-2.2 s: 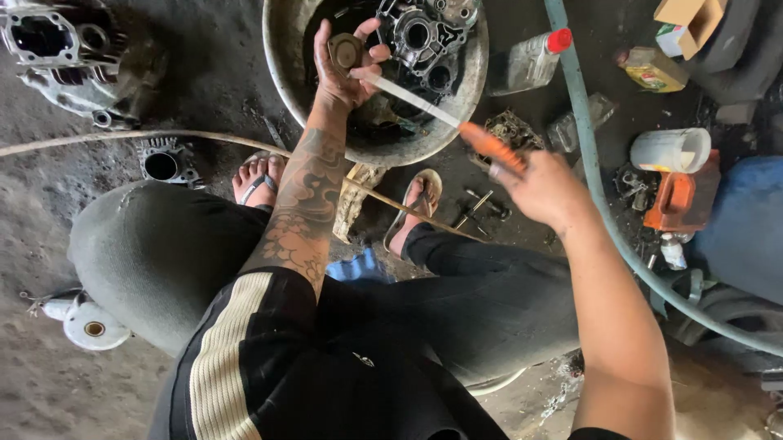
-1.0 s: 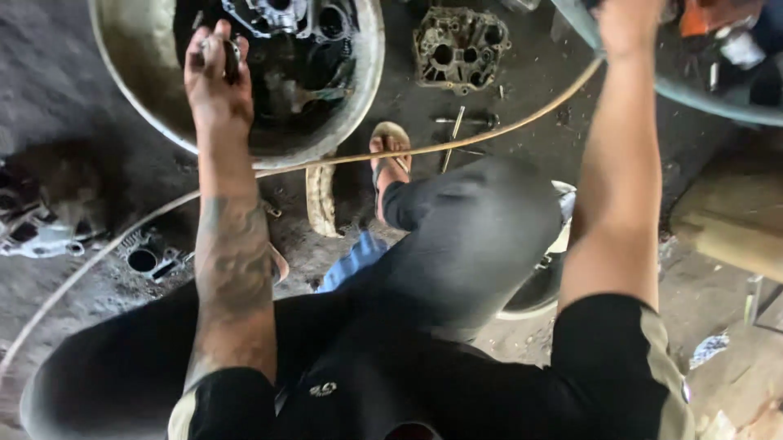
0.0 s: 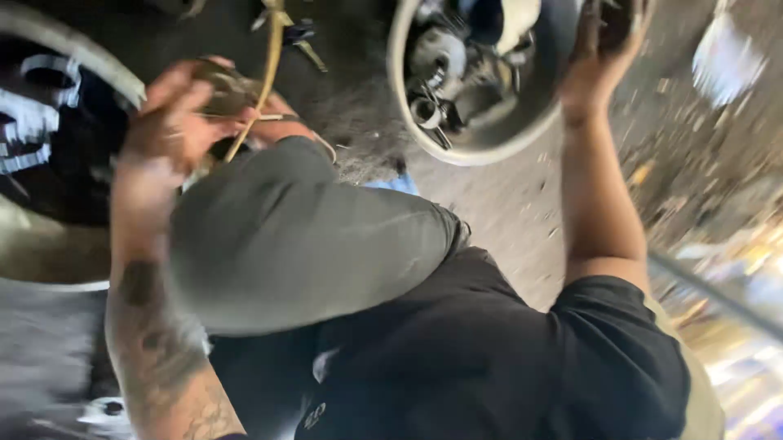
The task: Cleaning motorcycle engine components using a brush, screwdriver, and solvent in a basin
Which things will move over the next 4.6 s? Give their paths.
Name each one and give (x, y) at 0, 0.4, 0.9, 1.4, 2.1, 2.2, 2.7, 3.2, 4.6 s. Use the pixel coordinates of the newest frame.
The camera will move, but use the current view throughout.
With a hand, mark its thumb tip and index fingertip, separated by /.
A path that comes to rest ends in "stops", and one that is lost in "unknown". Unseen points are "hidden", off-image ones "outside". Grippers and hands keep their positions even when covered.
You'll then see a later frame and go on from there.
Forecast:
round metal engine cover: hidden hidden hidden hidden hidden hidden (195, 144) (219, 130) (232, 114)
cleaning paintbrush: hidden hidden hidden (302, 106) (309, 56) (290, 56) (237, 61) (185, 66) (262, 58)
left hand: (200, 90)/(219, 66) (215, 112)/(199, 82) (166, 218)/(168, 204) (291, 141)/(286, 102) (309, 120)/(266, 78) (281, 124)/(259, 99) (188, 142)/(199, 141) (225, 128)/(206, 115) (246, 123)/(221, 95)
right hand: outside (540, 28)/(545, 9) (558, 77)/(580, 57) (383, 85)/(387, 67) (328, 70)/(322, 65) (311, 74)/(309, 68) unknown

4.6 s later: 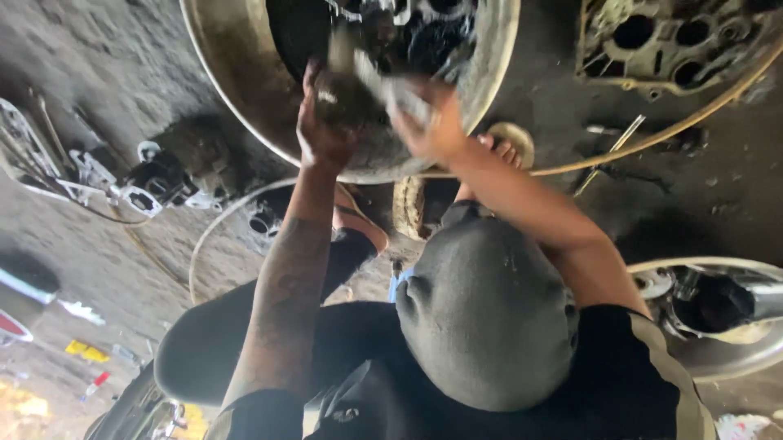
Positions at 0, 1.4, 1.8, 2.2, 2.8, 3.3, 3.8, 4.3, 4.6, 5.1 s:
round metal engine cover: (333, 98) (323, 97) (321, 102) (332, 98) (319, 90) (298, 87) (319, 102) (315, 71) hidden hidden
cleaning paintbrush: (371, 76) (380, 101) (366, 109) (371, 112) (392, 87) (412, 97) (401, 88) (396, 91) stops
left hand: (346, 112)/(326, 72) (297, 63)/(315, 59) (302, 76)/(353, 55) (309, 91)/(321, 57) (271, 76)/(300, 44) (238, 77)/(272, 45) (302, 119)/(308, 49) (299, 59)/(291, 46) (276, 48)/(257, 10) (290, 43)/(276, 15)
right hand: (387, 105)/(380, 91) (453, 124)/(436, 121) (387, 136)/(382, 126) (389, 129)/(380, 123) (388, 110)/(382, 109) (419, 108)/(421, 112) (415, 105)/(413, 100) (406, 111)/(406, 99) stops

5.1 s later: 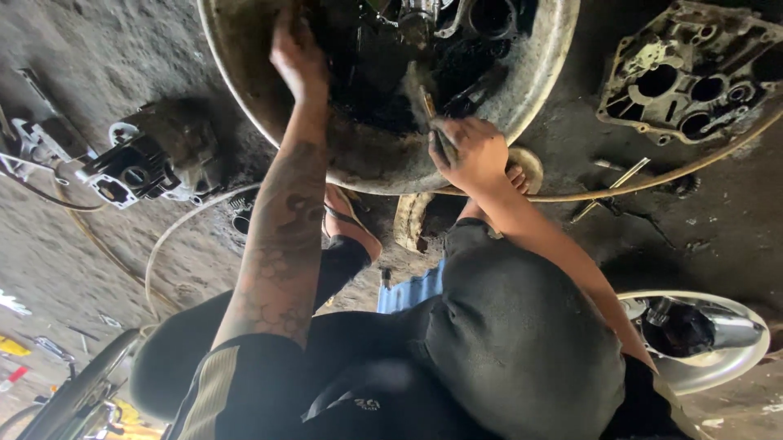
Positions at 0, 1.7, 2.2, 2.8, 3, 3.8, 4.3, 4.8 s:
round metal engine cover: hidden (314, 63) (294, 84) (315, 62) (326, 57) (347, 55) (331, 50) (346, 49)
cleaning paintbrush: (428, 106) (406, 84) (399, 96) (391, 105) stops
clear plastic bottle with red cap: hidden hidden outside outside (473, 66) (417, 77) (391, 88) (377, 81)
left hand: (302, 34)/(293, 2) (290, 62)/(283, 46) (264, 67)/(280, 67) (285, 77)/(297, 41) (309, 71)/(302, 31) (370, 64)/(333, 36) (353, 62)/(305, 34) (325, 42)/(329, 31)
right hand: (433, 134)/(433, 122) (439, 70)/(424, 69) (402, 125)/(425, 84) (646, 1)/outside (503, 102)/(518, 29) (448, 111)/(442, 40) (428, 121)/(417, 34) (429, 108)/(425, 31)

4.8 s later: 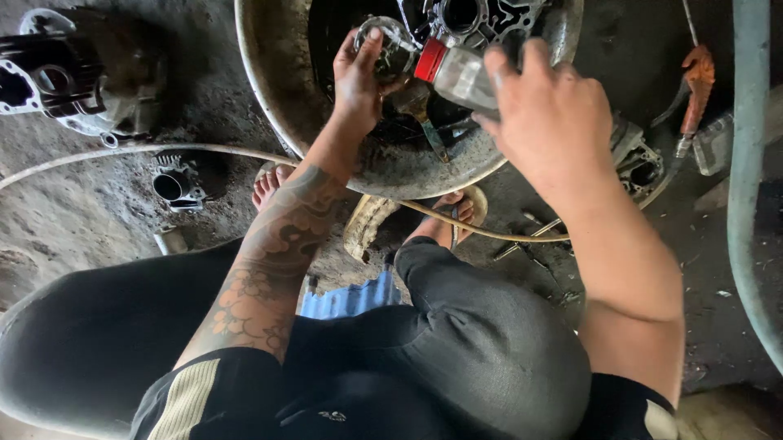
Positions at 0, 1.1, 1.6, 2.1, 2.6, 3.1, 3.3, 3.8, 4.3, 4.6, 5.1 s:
round metal engine cover: (385, 50) (331, 33) (313, 41) (294, 50) (307, 74) (319, 66) (320, 74) (319, 63) (321, 67) stops
cleaning paintbrush: (421, 112) (421, 112) (426, 101) (350, 24) (380, 85) (372, 87) (366, 86) (381, 88) (401, 78) (372, 89) (356, 100)
clear plastic bottle with red cap: (469, 79) (632, 1) (632, 1) (632, 1) hidden hidden hidden hidden hidden hidden hidden
left hand: (373, 35)/(372, 28) (335, 45)/(339, 13) unknown
right hand: (480, 120)/(507, 58) (677, 40)/(735, 56) (443, 135)/(453, 119) (335, 21)/(338, 4) (373, 83)/(369, 85) (365, 106)/(364, 98) (358, 106)/(359, 96) (369, 99)/(368, 93) (392, 77)/(392, 73) (368, 99)/(368, 91) (353, 125)/(347, 107)

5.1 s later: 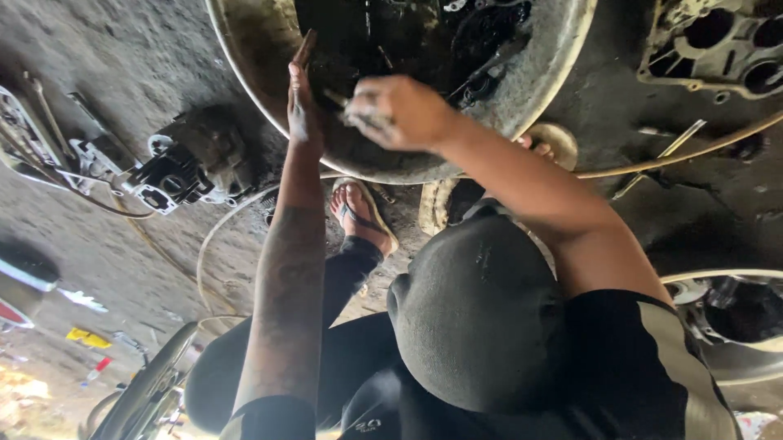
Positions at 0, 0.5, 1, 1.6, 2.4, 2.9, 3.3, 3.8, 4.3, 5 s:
round metal engine cover: (321, 88) (288, 87) (284, 77) (294, 81) (290, 75) (284, 68) (268, 68) (303, 75) (315, 78) (306, 98)
cleaning paintbrush: (346, 106) (325, 54) (314, 87) (348, 116) (333, 103) (333, 108) (351, 112) (426, 51) (389, 60) (342, 72)
left hand: (292, 70)/(311, 39) (256, 88)/(271, 59) (268, 66)/(264, 28) (266, 57)/(263, 29) (267, 73)/(263, 40) (240, 75)/(243, 27) (229, 70)/(233, 26) (249, 70)/(293, 20) (256, 62)/(312, 33) (272, 71)/(308, 54)
right hand: (360, 128)/(349, 112) (336, 58)/(322, 39) (341, 110)/(330, 93) (352, 122)/(343, 114) (354, 123)/(343, 109) (354, 128)/(348, 118) (374, 135)/(362, 123) (466, 71)/(464, 59) (357, 26)/(343, 21) (366, 99)/(368, 94)

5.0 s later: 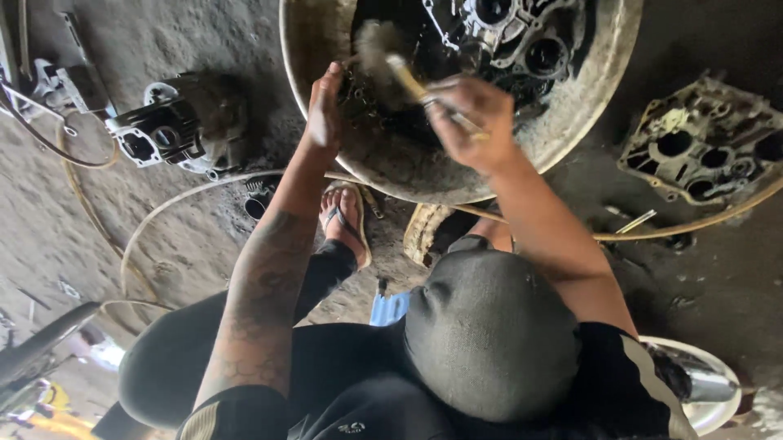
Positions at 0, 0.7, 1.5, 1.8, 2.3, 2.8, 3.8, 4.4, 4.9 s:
round metal engine cover: (356, 95) (359, 112) (360, 94) (324, 78) (331, 81) (347, 83) (343, 87) (348, 83) (364, 87)
cleaning paintbrush: (412, 83) (404, 110) (453, 94) (385, 72) (405, 77) (410, 118) (412, 118) (411, 100) (422, 100)
left hand: (336, 61)/(369, 58) (341, 85)/(353, 91) (325, 77)/(365, 67) (295, 72)/(324, 54) (339, 67)/(330, 64) (358, 103)/(352, 83) (345, 99)/(336, 84) (367, 95)/(358, 91) (361, 101)/(354, 91)
right hand: (425, 112)/(428, 109) (416, 134)/(420, 135) (454, 104)/(449, 106) (374, 66)/(373, 68) (408, 86)/(404, 89) (413, 125)/(411, 119) (411, 131)/(413, 128) (417, 123)/(419, 120) (426, 128)/(426, 124)

